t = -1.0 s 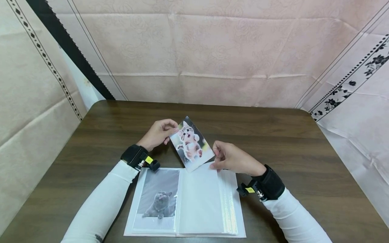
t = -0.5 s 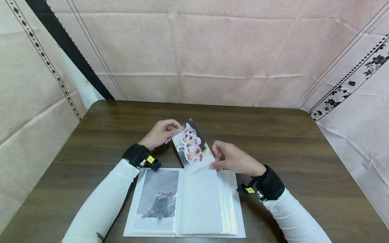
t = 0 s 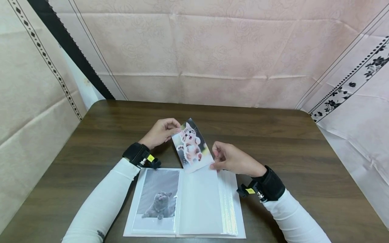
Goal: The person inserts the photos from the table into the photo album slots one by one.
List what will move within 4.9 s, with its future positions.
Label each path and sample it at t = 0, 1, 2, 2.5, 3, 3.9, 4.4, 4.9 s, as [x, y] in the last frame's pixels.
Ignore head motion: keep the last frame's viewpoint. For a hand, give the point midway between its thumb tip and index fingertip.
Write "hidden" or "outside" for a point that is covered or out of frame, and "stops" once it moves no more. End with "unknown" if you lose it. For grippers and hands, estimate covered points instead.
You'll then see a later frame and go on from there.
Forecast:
pink kitten photo: [193, 146] [194, 151] [198, 160] [198, 164] [198, 166] [199, 171] [199, 174] [199, 179]
left hand: [179, 129] [182, 134] [188, 140] [190, 143] [190, 145] [191, 149] [192, 151] [192, 155]

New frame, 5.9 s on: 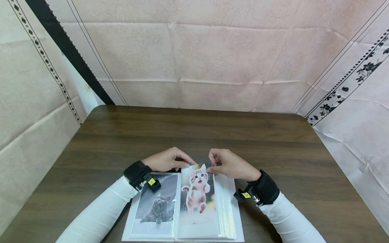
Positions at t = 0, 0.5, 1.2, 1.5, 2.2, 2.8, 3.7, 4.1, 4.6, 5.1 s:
pink kitten photo: [198, 192] [198, 193] [198, 198] [199, 198] [199, 201] [202, 202] stops
left hand: [192, 165] [192, 167] [193, 171] [195, 171] [195, 173] [175, 166] [158, 170] [156, 170] [158, 172] [159, 163]
right hand: [210, 168] [209, 169] [209, 169] [210, 168] [209, 169] [208, 171] [209, 177] [209, 181] [209, 179] [209, 175]

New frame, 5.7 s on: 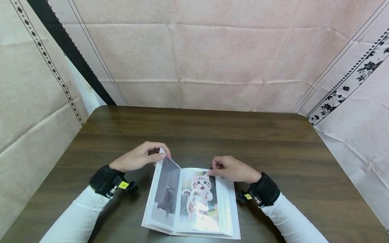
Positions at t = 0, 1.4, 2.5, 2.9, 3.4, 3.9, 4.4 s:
white photo album: [190, 199] [203, 200] [205, 200] [207, 200] [209, 201] [207, 197] [202, 190]
left hand: [167, 157] [189, 171] [193, 167] [190, 169] [192, 171] [190, 168] [185, 160]
right hand: [210, 174] [209, 167] [214, 168] [217, 170] [218, 172] [214, 172] [212, 166]

